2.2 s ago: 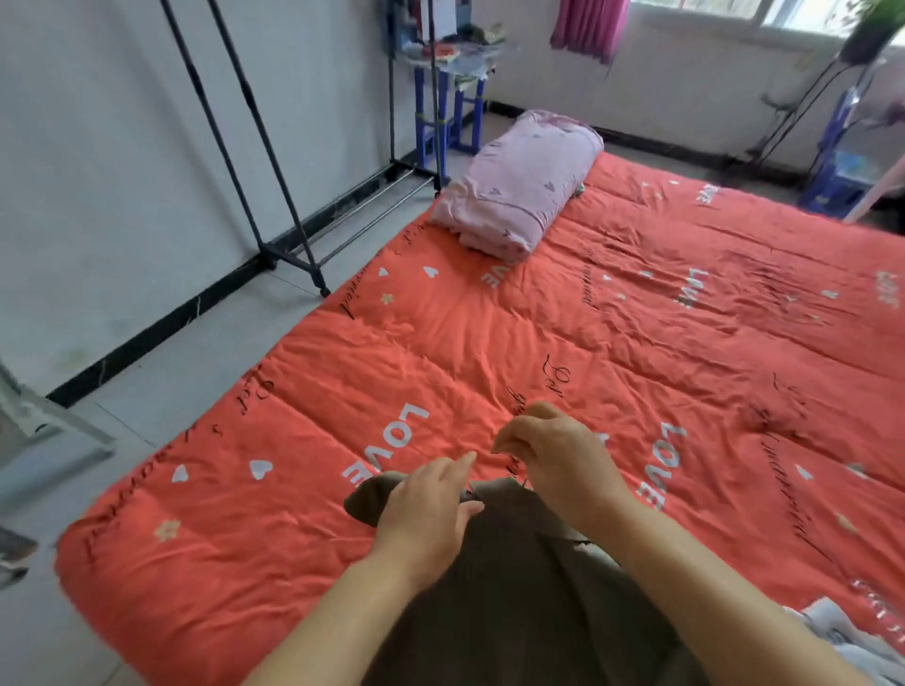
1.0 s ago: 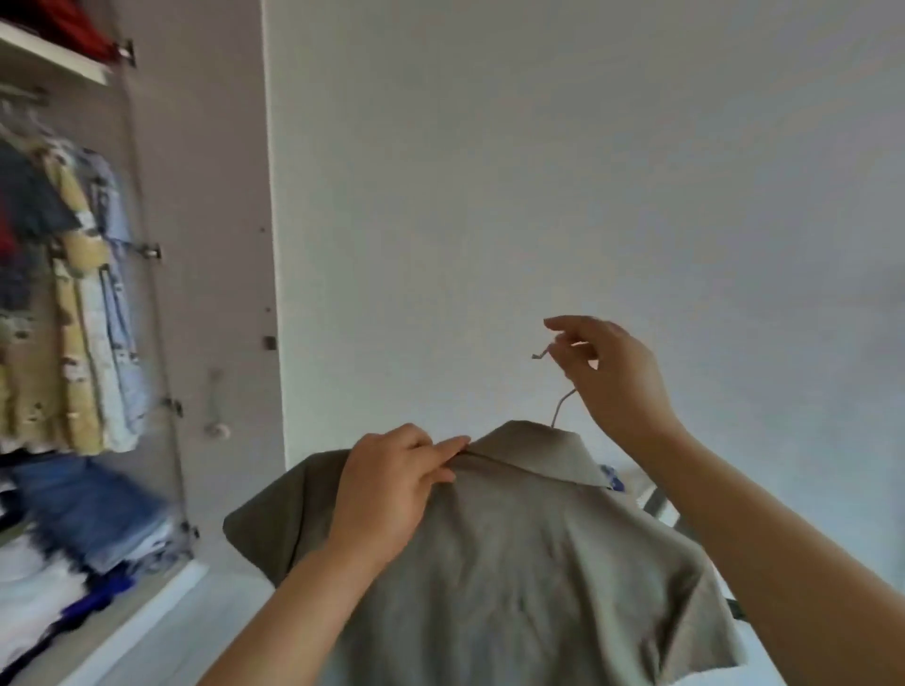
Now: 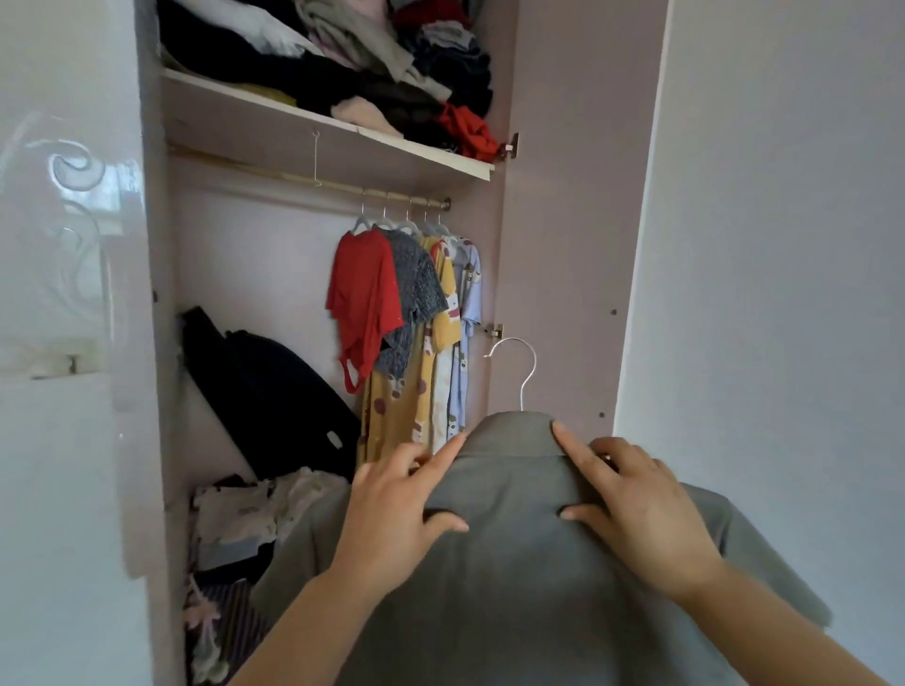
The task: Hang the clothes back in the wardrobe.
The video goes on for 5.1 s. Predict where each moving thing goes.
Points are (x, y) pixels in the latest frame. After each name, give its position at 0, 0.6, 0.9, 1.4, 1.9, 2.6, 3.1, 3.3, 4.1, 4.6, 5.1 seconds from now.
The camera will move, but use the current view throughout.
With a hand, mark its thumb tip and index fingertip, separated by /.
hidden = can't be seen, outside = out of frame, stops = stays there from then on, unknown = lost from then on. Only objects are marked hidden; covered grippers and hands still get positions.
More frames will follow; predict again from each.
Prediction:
olive green short-sleeved shirt: (516, 580) (421, 410) (387, 364) (352, 293) (344, 278) (339, 295) stops
left hand: (473, 517)/(463, 421) (390, 360)/(386, 323) (356, 314)/(353, 282) (319, 257)/(312, 234) (318, 271)/(315, 253) (332, 325)/(328, 305) (388, 416)/(383, 396) (416, 447)/(414, 434) outside unknown
right hand: (564, 528)/(564, 429) (442, 357)/(442, 307) (408, 318)/(405, 276) (350, 241)/(352, 217) (347, 231)/(348, 214) (363, 332)/(358, 320) (417, 424)/(413, 415) (451, 448)/(451, 434) outside unknown

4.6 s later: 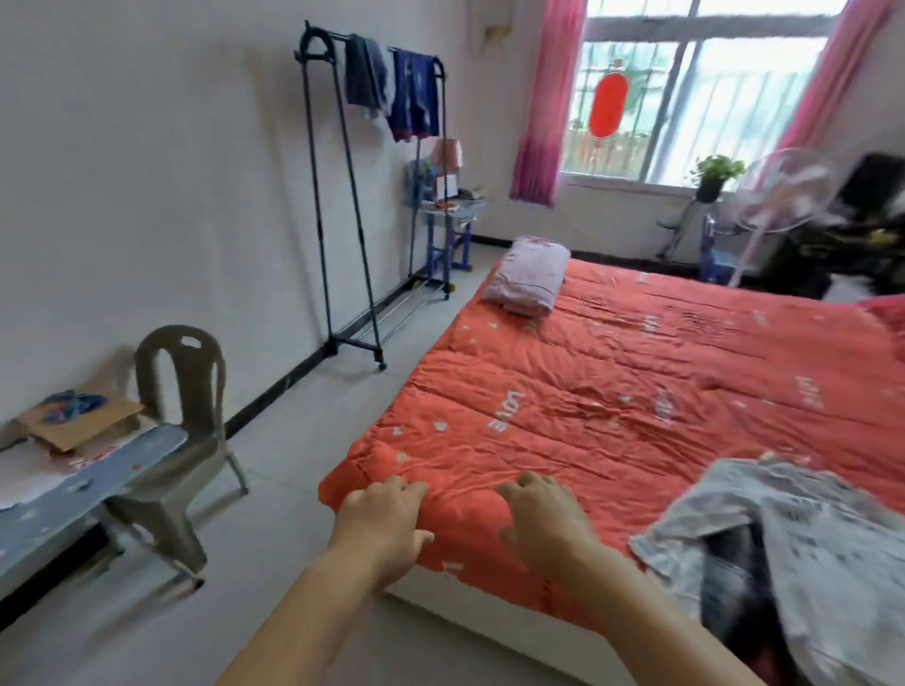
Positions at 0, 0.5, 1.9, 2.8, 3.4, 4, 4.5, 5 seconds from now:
white shirt with black lettering: (820, 566) (820, 566) (802, 564) (821, 457) (491, 608) hidden hidden hidden
left hand: (440, 521)/(432, 469) (679, 484)/(682, 451) (790, 474)/(783, 463) (776, 378)/(762, 357) (392, 541)/(364, 496) unknown
right hand: (494, 518)/(492, 483) (739, 512)/(741, 488) (821, 475)/(802, 464) (797, 371)/(790, 360) (473, 461)/(434, 439) unknown

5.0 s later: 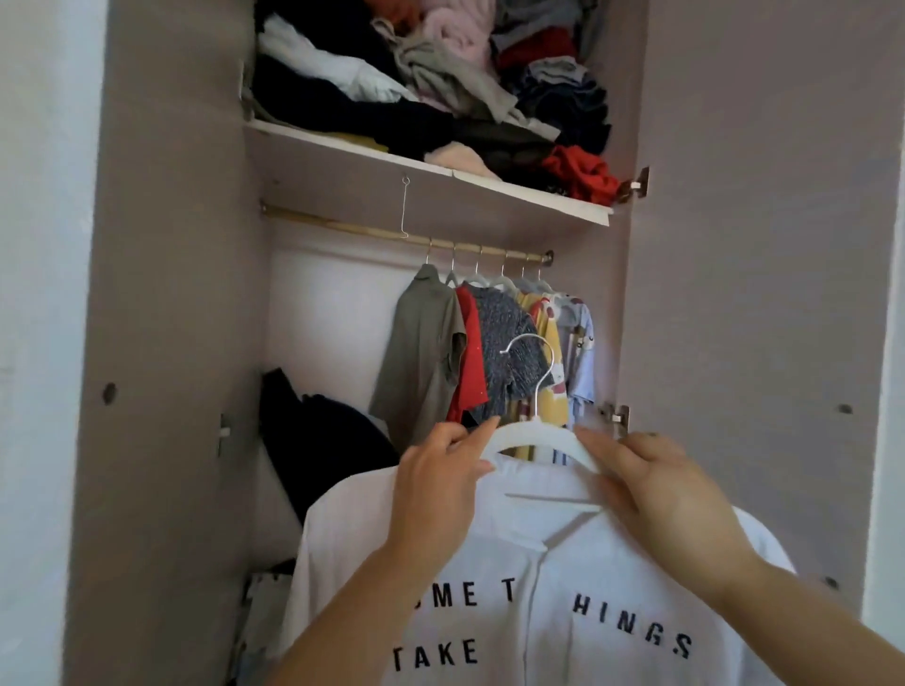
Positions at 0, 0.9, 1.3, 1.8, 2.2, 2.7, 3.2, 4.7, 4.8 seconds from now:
white shirt with black lettering: (523, 615) (413, 383) (405, 346) (396, 359) (412, 382) stops
left hand: (485, 466)/(493, 419) (384, 310)/(383, 286) (387, 298)/(385, 277) (373, 313)/(367, 292) (371, 355)/(364, 336) (353, 517)/(331, 500) outside unknown
right hand: (599, 480)/(585, 429) (435, 298)/(422, 283) (425, 266)/(417, 261) (412, 297)/(410, 278) (393, 361)/(389, 340) (386, 512)/(375, 489) outside unknown

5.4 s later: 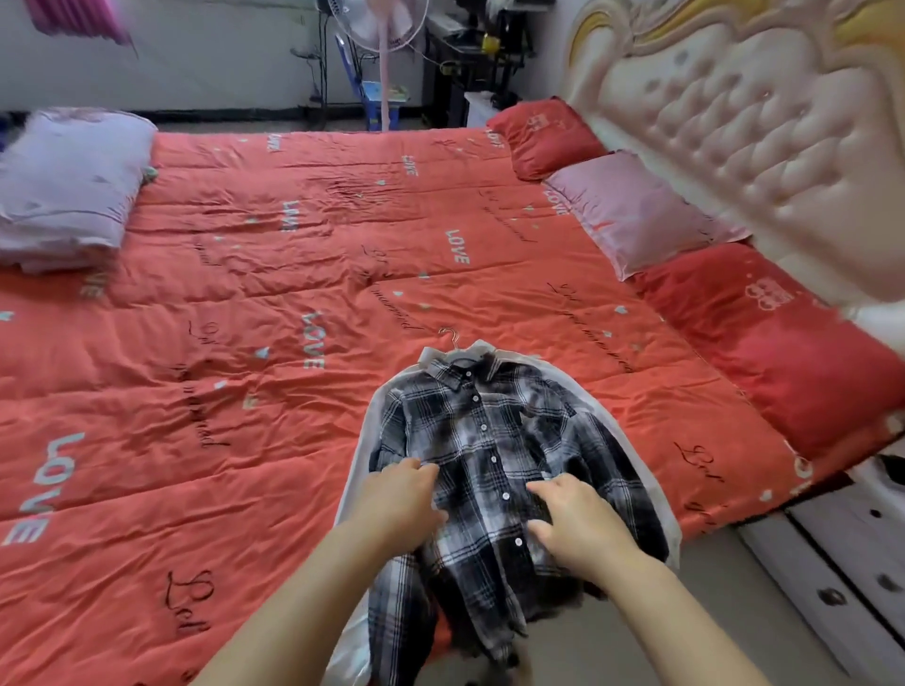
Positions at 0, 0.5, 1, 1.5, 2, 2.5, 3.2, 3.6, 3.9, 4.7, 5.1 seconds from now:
black and grey plaid shirt: (488, 495) (488, 495) (484, 491) (485, 456) (434, 544) outside hidden hidden hidden hidden hidden
left hand: (446, 505)/(434, 468) (465, 378)/(449, 364) (456, 401)/(445, 394) (452, 361)/(438, 338) (348, 527)/(342, 514) unknown
right hand: (524, 513)/(525, 473) (500, 374)/(495, 370) (465, 360)/(459, 351) (475, 352)/(468, 343) (402, 491)/(378, 493) unknown

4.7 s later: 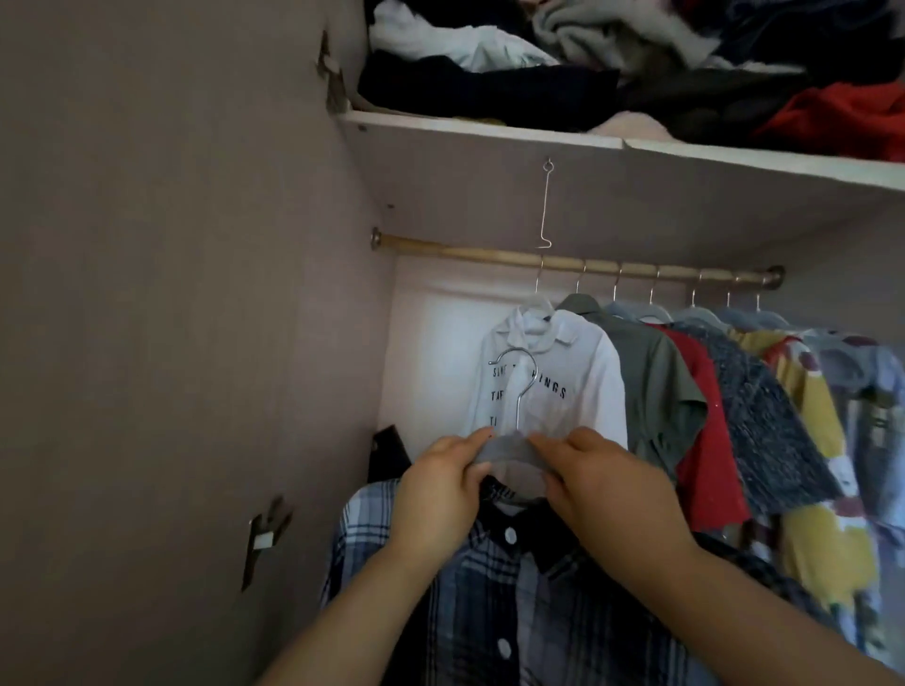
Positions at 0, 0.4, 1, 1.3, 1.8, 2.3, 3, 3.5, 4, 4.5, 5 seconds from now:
black and grey plaid shirt: (516, 615) (514, 461) (493, 420) (497, 470) stops
left hand: (485, 457)/(488, 417) (482, 371)/(481, 333) (470, 369)/(466, 336) (464, 404)/(457, 374) (450, 579)/(444, 543) outside unknown
right hand: (540, 495)/(524, 438) (524, 338)/(520, 329) (515, 318)/(508, 299) (489, 371)/(480, 345) (482, 587)/(467, 553) outside unknown

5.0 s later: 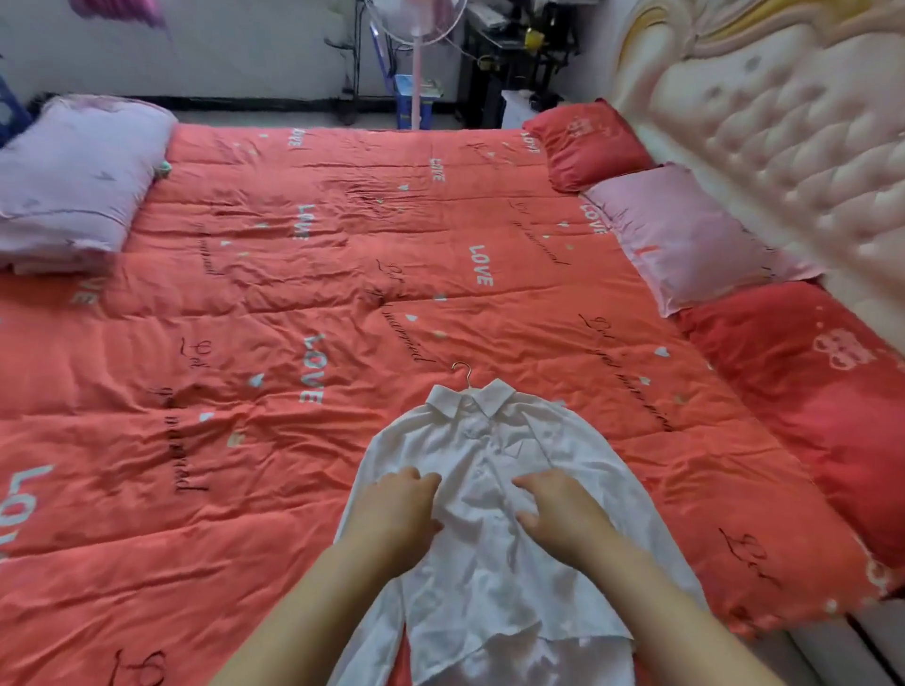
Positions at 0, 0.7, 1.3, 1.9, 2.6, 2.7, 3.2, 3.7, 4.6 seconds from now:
plain white long-sleeved shirt: (488, 537) (483, 515) (483, 497) outside hidden hidden hidden hidden hidden
left hand: (446, 510)/(440, 470) (457, 444)/(454, 429) (430, 439)/(422, 411) unknown
right hand: (516, 508)/(510, 473) (470, 390)/(471, 384) (470, 391)/(473, 384) unknown

